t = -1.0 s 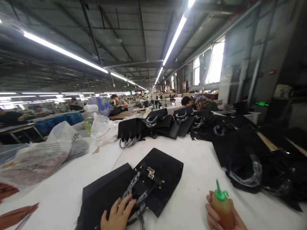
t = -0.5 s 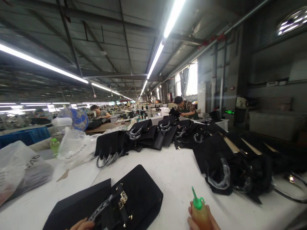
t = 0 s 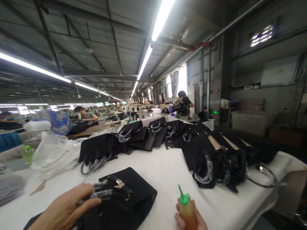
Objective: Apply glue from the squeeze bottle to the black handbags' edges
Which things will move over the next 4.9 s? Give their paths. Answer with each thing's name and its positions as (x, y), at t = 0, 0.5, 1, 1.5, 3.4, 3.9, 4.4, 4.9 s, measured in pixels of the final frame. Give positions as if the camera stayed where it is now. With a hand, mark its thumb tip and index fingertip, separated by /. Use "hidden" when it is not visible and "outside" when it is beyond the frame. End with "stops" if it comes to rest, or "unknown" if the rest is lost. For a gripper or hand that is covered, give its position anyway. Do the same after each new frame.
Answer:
glue squeeze bottle with green nozzle: (187, 212) (195, 216) (196, 224) (170, 216) outside outside (151, 228) (159, 203)
black handbag with wrapped handles: (126, 199) (134, 196) outside outside (136, 225) (133, 221) outside outside
left hand: (102, 190)/(92, 196) (127, 134)/(113, 142) (137, 194)/(128, 205) (121, 178)/(112, 189) outside (144, 223)/(151, 209) outside outside
right hand: (190, 199)/(179, 204) (198, 200)/(185, 196) (197, 206)/(187, 206) (170, 212)/(161, 206) outside (136, 227)/(128, 229) (153, 213)/(144, 213) (165, 188)/(158, 190)

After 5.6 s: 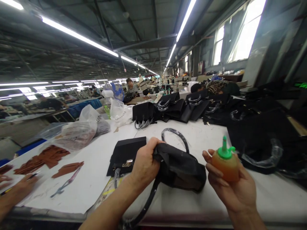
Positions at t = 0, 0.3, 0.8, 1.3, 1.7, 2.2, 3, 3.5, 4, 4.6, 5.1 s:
glue squeeze bottle with green nozzle: (225, 165) (230, 174) (228, 172) (244, 158) (240, 179) (211, 176) (225, 165) (272, 188) (270, 212) (257, 203) (257, 206)
black handbag with wrapped handles: (177, 167) (183, 160) (187, 155) (187, 161) (185, 158) (184, 155) (187, 158) (179, 175) (182, 186) (182, 188) (182, 190)
left hand: (160, 151)/(164, 148) (166, 135)/(169, 132) (175, 130)/(176, 128) (189, 154)/(183, 137) (176, 141)/(175, 143) (188, 136)/(186, 138) (187, 148)/(189, 143) (189, 151)/(187, 149) (202, 167)/(201, 166) (203, 167)/(201, 165) (204, 168)/(200, 165)
right hand: (230, 154)/(211, 151) (236, 164)/(219, 159) (240, 162)/(221, 154) (255, 149)/(232, 142) (248, 168)/(226, 159) (216, 164)/(203, 157) (225, 158)/(215, 150) (277, 177)/(253, 167) (269, 206)/(268, 197) (253, 200)/(256, 197) (253, 202)/(255, 197)

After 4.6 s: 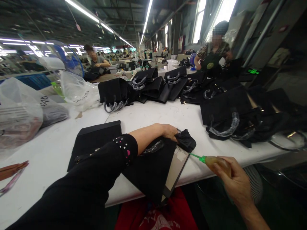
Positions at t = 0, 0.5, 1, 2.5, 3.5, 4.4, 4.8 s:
glue squeeze bottle with green nozzle: (217, 165) (217, 167) (218, 169) (214, 179) (213, 185) (209, 200) (206, 208)
right hand: (215, 164)/(217, 161) (215, 165)/(216, 161) (214, 168)/(216, 162) (213, 178)/(213, 172) (210, 188)/(210, 180) (210, 204)/(206, 194) (208, 208)/(204, 197)

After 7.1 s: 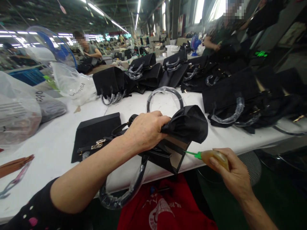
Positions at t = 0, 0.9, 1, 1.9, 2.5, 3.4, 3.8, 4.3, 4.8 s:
glue squeeze bottle with green nozzle: (214, 160) (212, 171) (213, 167) (211, 177) (212, 179) (216, 185) (212, 182) (216, 183) (217, 181)
black handbag with wrapped handles: (166, 142) (165, 143) (165, 143) (165, 146) (163, 151) (161, 162) (162, 166) (161, 175) (161, 175)
left hand: (164, 132)/(165, 128) (163, 134)/(164, 130) (163, 135)/(164, 130) (160, 138)/(164, 131) (158, 140)/(163, 136) (156, 148)/(163, 142) (154, 151)/(165, 143) (150, 159)/(165, 147) (147, 160)/(164, 147)
right hand: (211, 158)/(211, 153) (209, 169)/(209, 162) (211, 168)/(211, 161) (208, 175)/(207, 166) (210, 177)/(208, 168) (211, 183)/(209, 173) (210, 183)/(209, 174) (210, 178)/(208, 171) (213, 179)/(211, 172)

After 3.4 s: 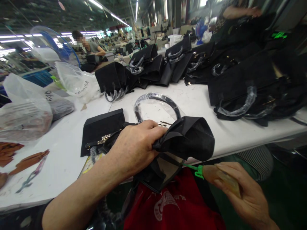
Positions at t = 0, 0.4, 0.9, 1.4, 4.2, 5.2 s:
glue squeeze bottle with green nozzle: (220, 180) (216, 177) (220, 177) (222, 175) (224, 182) (223, 192)
black handbag with wrapped handles: (162, 157) (163, 160) (162, 170) (162, 169) (159, 157) (162, 171)
left hand: (157, 142)/(165, 137) (155, 146)/(166, 138) (151, 153)/(166, 141) (148, 155)/(165, 141) (150, 152)/(168, 140) (153, 153)/(168, 140)
right hand: (215, 177)/(213, 167) (214, 177)/(213, 168) (214, 173)/(212, 166) (217, 174)/(215, 166) (222, 185)/(218, 172) (223, 193)/(221, 180)

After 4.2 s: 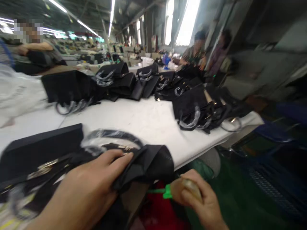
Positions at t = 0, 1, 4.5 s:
glue squeeze bottle with green nozzle: (184, 191) (184, 202) (208, 133)
black handbag with wrapped handles: (122, 182) (125, 198) (129, 145)
left hand: (112, 178)/(134, 159) (116, 178)/(133, 160) (127, 165)/(129, 162)
right hand: (183, 195)/(180, 182) (184, 203)/(182, 190) (211, 125)/(202, 124)

